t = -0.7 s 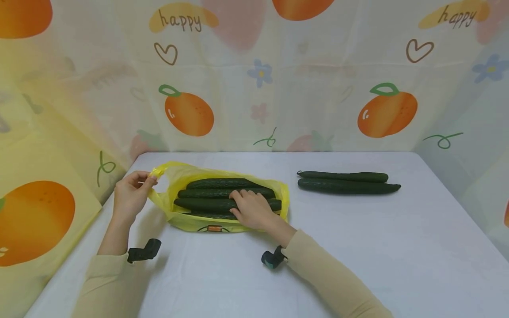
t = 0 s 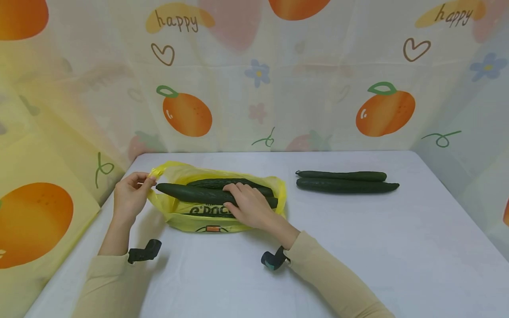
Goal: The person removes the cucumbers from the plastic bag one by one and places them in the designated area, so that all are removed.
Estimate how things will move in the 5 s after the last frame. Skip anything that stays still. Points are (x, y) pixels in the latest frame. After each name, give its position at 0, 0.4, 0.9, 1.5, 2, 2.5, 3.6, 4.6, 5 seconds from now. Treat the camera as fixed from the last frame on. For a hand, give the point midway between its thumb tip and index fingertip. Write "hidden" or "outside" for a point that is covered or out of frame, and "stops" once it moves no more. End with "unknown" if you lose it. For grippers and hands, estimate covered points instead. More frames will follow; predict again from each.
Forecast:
green cucumber: (218, 197) (208, 194) (202, 192) (227, 190) (247, 187) (269, 183) (329, 180) (354, 189) (357, 195)
right hand: (219, 196) (211, 193) (209, 192) (231, 188) (252, 185) (273, 182) (323, 180) (347, 190) (349, 195)

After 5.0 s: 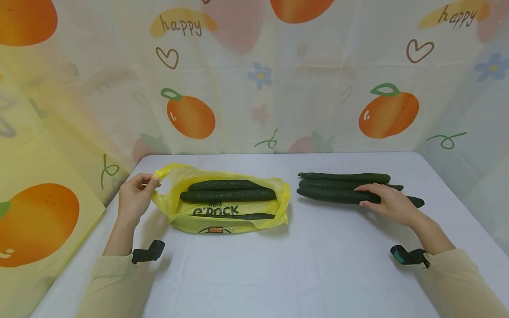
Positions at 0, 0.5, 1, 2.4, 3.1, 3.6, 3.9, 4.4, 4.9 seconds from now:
right hand: (352, 197) (353, 202) (354, 200) (357, 200) (357, 197) (353, 191) (350, 186) (337, 184) (318, 174)

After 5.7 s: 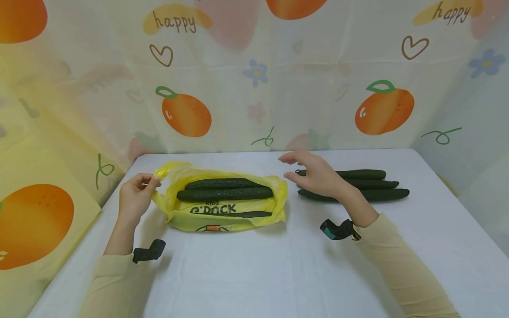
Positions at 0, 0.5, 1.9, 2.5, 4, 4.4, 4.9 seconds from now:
right hand: (278, 169) (253, 173) (217, 181) (221, 186) (220, 197) stops

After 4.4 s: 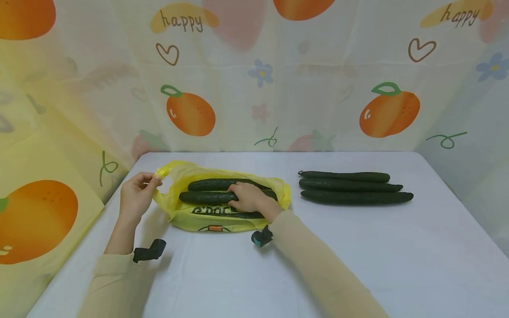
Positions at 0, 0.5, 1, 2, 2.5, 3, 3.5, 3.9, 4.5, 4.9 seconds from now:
green cucumber: (228, 198) (226, 196) (223, 191) (207, 191) (211, 186) (238, 181) (265, 174) (282, 172) (311, 171) (331, 174)
right hand: (223, 197) (223, 196) (222, 192) (206, 191) (211, 186) (234, 182) (260, 176) (275, 175) (304, 173) (322, 176)

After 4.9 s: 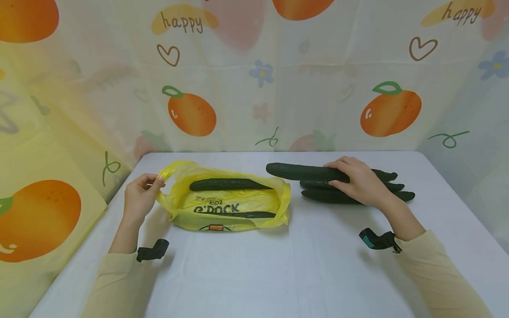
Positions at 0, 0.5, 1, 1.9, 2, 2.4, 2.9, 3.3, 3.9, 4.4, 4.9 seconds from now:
green cucumber: (331, 174) (352, 183) (361, 196) (365, 206) stops
right hand: (322, 176) (342, 185) (350, 197) (353, 206) (353, 206) (354, 208) (355, 208) (356, 208) (351, 203) (341, 195) (326, 185)

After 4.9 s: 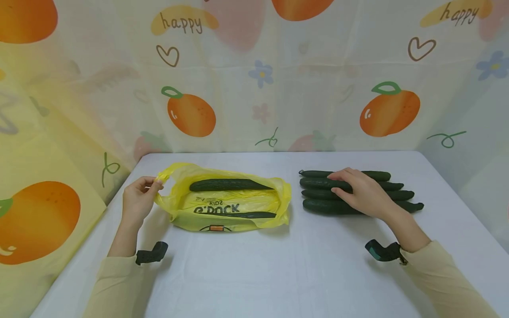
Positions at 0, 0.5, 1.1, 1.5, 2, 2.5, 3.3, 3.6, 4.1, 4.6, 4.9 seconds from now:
right hand: (326, 185) (301, 179) (261, 181) (240, 189) (228, 198) (226, 206) (222, 218) (221, 219) (219, 218) (219, 214) (219, 210)

